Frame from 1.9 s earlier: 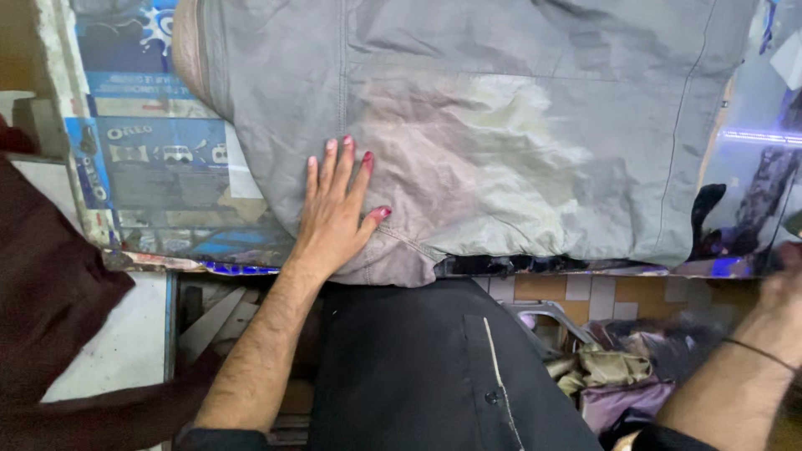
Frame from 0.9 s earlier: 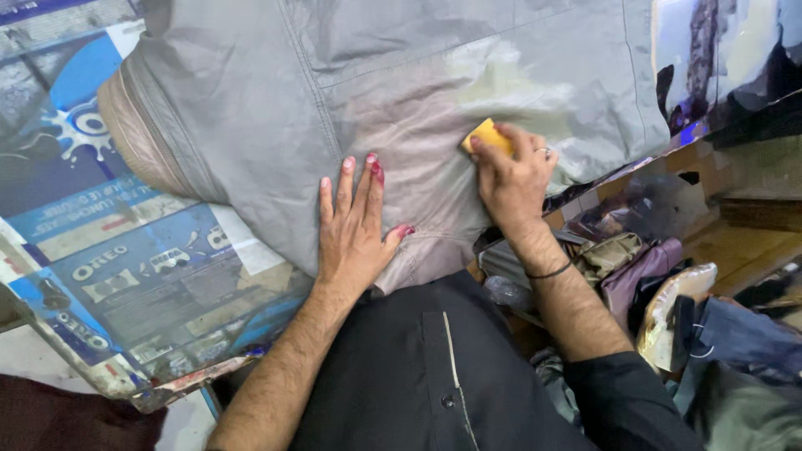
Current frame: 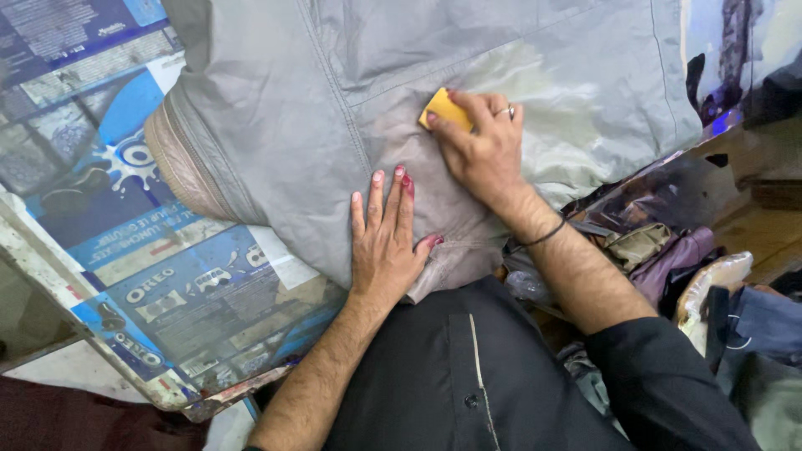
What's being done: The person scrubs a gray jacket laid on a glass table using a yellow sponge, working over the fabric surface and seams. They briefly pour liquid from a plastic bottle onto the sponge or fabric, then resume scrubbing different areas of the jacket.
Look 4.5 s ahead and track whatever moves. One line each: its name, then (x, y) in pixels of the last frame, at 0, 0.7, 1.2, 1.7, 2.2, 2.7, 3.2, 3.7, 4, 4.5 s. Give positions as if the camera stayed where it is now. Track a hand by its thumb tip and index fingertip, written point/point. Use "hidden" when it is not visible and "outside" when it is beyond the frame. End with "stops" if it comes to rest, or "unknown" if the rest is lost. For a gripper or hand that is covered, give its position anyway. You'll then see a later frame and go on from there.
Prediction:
yellow sponge: (446, 113) (441, 129) (430, 106) (411, 87) (423, 89) (370, 166) (386, 177) (369, 112) (360, 119) (405, 99)
left hand: (436, 242)/(406, 179) (403, 253)/(356, 201) (403, 254)/(347, 199) (403, 253)/(348, 200) (367, 205)/(344, 159) (345, 181)/(307, 121) (346, 185)/(308, 123) stops
right hand: (453, 119)/(450, 108) (436, 152)/(427, 141) (411, 140)/(407, 127) (392, 117)/(389, 109) (411, 123)/(404, 111) (376, 179)/(364, 168) (404, 188)/(391, 179) (362, 139)/(353, 125) (357, 143)/(351, 125) (416, 108)/(419, 97)

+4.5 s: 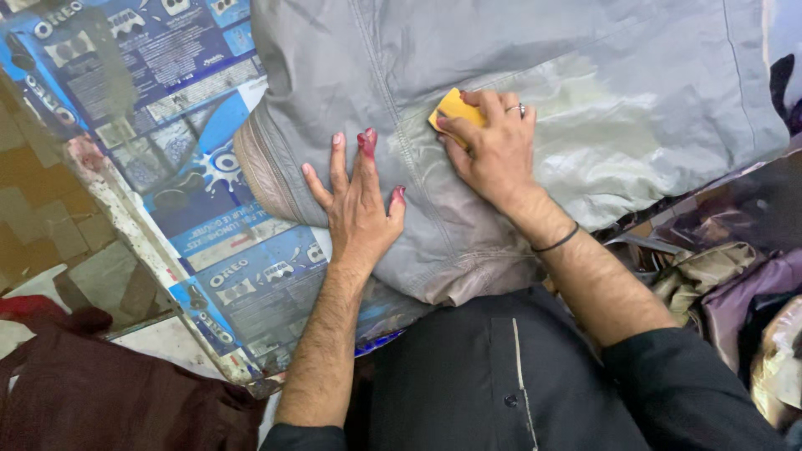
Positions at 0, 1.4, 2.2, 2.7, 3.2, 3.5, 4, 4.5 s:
yellow sponge: (455, 113) (429, 200) (434, 167) (419, 133) (457, 235) (447, 228) (456, 256) (439, 216)
left hand: (398, 194)/(364, 136) (415, 237)/(372, 180) (415, 255)/(362, 201) (416, 254)/(361, 202) (470, 281)/(404, 238) (471, 287)/(402, 246) stops
right hand: (466, 121)/(469, 111) (440, 217)/(426, 208) (430, 197)/(416, 186) (419, 157)/(409, 149) (468, 242)/(452, 229) (461, 248)/(444, 240) (465, 266)/(448, 261) (446, 243)/(434, 237)

